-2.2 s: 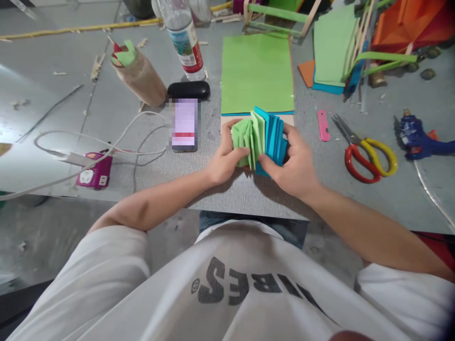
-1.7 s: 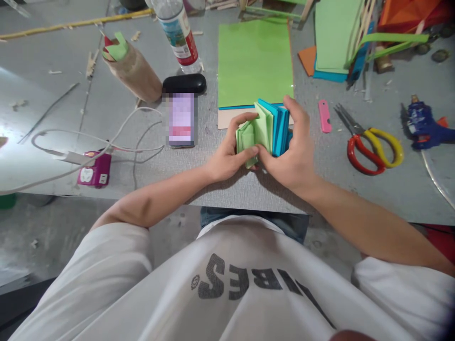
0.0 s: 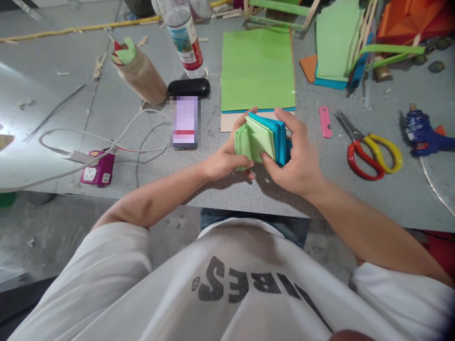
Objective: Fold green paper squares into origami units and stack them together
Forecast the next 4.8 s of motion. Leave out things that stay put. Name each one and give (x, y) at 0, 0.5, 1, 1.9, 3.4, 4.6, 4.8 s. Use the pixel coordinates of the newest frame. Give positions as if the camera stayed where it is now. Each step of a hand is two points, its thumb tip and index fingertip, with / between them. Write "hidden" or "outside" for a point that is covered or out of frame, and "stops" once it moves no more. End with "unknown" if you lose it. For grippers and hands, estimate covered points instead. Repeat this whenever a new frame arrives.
stack of folded green and blue papers: (263, 140) (266, 134) (249, 142) (260, 149) (251, 163) (255, 146) (252, 143)
left hand: (256, 165)/(260, 109) (256, 153)/(258, 135) (268, 164)/(263, 151) (279, 176)/(277, 145) (262, 195)/(275, 176) (253, 151)/(251, 143) (250, 149)/(250, 137)
right hand: (258, 157)/(267, 112) (267, 151)/(287, 104) (248, 170)/(248, 125) (260, 165)/(269, 113) (240, 201)/(229, 174) (264, 149)/(255, 137) (261, 148)/(250, 134)

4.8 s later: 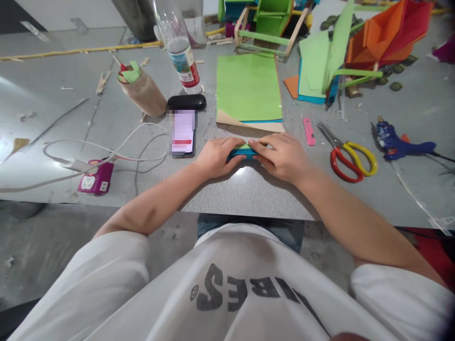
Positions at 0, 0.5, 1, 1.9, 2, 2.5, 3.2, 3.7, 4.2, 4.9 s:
stack of folded green and blue papers: (245, 152) (248, 149) (246, 150) (252, 154) (252, 156) (261, 156) (265, 167) (266, 159) (332, 156) (355, 162)
red and yellow scissors: (347, 154) (347, 154) (347, 154) (347, 154) (347, 154) (347, 154) (347, 154) (347, 154) (347, 155) (336, 154)
left hand: (243, 157)/(243, 146) (243, 158)/(249, 133) (245, 159)/(250, 134) (246, 159)/(246, 155) (247, 161)/(246, 157) (247, 158)/(243, 153) (250, 154)/(246, 159) (253, 159)/(246, 160) (303, 151)/(298, 155) (316, 170)/(313, 158)
right hand: (253, 156)/(243, 143) (254, 154)/(245, 137) (253, 155)/(245, 144) (250, 159)/(250, 154) (248, 163)/(247, 154) (254, 154)/(255, 154) (250, 157)/(256, 157) (281, 148)/(279, 135) (338, 160)/(358, 154) (334, 163)/(339, 152)

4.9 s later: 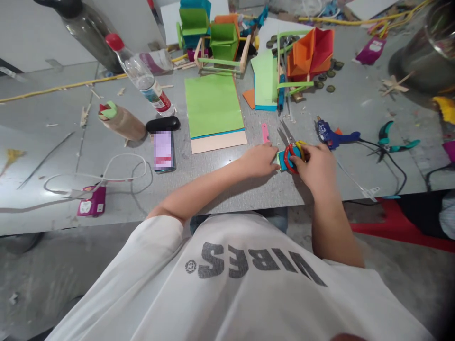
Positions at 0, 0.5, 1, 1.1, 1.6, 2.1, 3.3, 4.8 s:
beige paper sheet: (219, 142) (219, 142) (215, 142) (214, 143) (215, 141) (220, 155) (239, 200) (225, 174)
red and yellow scissors: (293, 150) (286, 137) (289, 149) stops
left hand: (276, 165)/(275, 156) (206, 138)/(209, 134) (209, 137)/(207, 131) (209, 137)/(207, 131) (208, 137)/(208, 131) (210, 135)/(207, 131) (201, 223)/(204, 217) (211, 143)/(210, 136)
right hand: (292, 157)/(296, 147) (270, 151)/(269, 145) (237, 144)/(235, 145) (233, 144)/(231, 143) (236, 139)/(236, 143) (243, 164)/(245, 171) (277, 221)/(263, 220) (225, 163)/(218, 152)

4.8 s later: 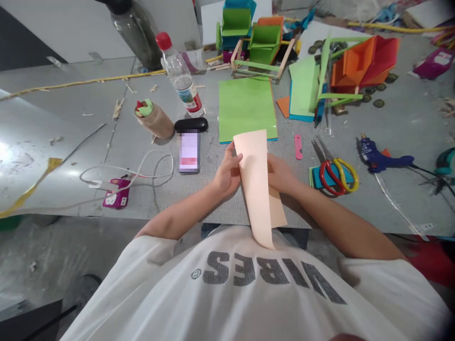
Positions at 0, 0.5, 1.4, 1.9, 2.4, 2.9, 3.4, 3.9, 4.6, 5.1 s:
beige paper sheet: (257, 188) (249, 176) (253, 192) (264, 192) (273, 202) (276, 206) (274, 208) (274, 209) (273, 195) (269, 186)
left hand: (245, 153)/(240, 143) (246, 148)/(231, 146) (245, 171)/(227, 139) (246, 168)/(238, 157) (250, 171)/(245, 163) (253, 176)/(254, 169) (255, 178)/(255, 170) (254, 177)/(255, 171) (241, 158)/(236, 153) (232, 150)/(227, 145)
right hand: (251, 172)/(245, 159) (267, 150)/(253, 157) (262, 177)/(266, 152) (269, 179)/(265, 160) (267, 184)/(259, 170) (266, 182)/(258, 167) (268, 181)/(261, 169) (268, 183)/(261, 169) (263, 183)/(255, 167) (271, 176)/(262, 165)

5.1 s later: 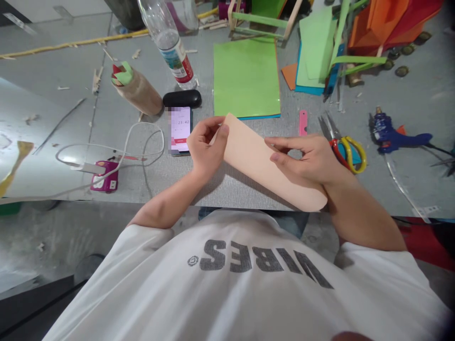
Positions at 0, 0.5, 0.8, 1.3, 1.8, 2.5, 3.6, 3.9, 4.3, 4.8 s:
beige paper sheet: (269, 167) (257, 157) (245, 138) (238, 138) (237, 136) (262, 146) (258, 145) (255, 157) (250, 165) (276, 186)
left hand: (227, 124)/(223, 121) (212, 119)/(202, 107) (234, 136)/(218, 107) (251, 146)/(243, 137) (252, 147)/(244, 139) (250, 141)/(240, 139) (251, 136)/(243, 146) (234, 116)/(228, 129) (218, 103)/(210, 120) (244, 175)/(249, 173)
right hand: (271, 157)/(261, 143) (266, 153)/(264, 148) (265, 145)/(264, 139) (260, 149)/(254, 140) (266, 148)/(258, 144) (269, 145)/(282, 159) (253, 161)/(266, 162) (251, 170)/(259, 171) (249, 178)/(258, 176) (267, 186)/(275, 178)

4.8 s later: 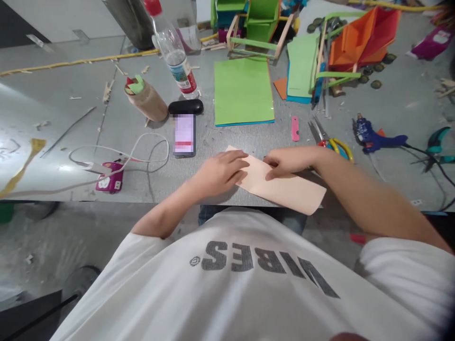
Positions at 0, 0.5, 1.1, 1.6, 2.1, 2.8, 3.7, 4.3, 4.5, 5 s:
beige paper sheet: (274, 184) (260, 167) (252, 168) (251, 175) (252, 181) (248, 167) (250, 160) (247, 152) stops
small pink cutter: (295, 129) (295, 129) (295, 129) (295, 129) (295, 129) (295, 129) (293, 123) (251, 174) (252, 169) (277, 136)
left hand: (243, 173)/(248, 172) (241, 207)/(233, 171) (238, 211)/(230, 172) (227, 203)/(225, 184) (212, 194)/(211, 198) (235, 172)/(227, 172) (235, 181)/(239, 163) (244, 186)/(248, 161) (242, 191)/(247, 161) (242, 193)/(248, 161)
right hand: (265, 184)/(272, 177) (229, 222)/(227, 192) (271, 203)/(289, 177) (281, 206)/(282, 204) (275, 216)/(284, 215) (245, 165)/(248, 155) (289, 131)/(292, 119) (255, 176)/(254, 178) (256, 169)/(256, 173) (279, 140)/(278, 142)

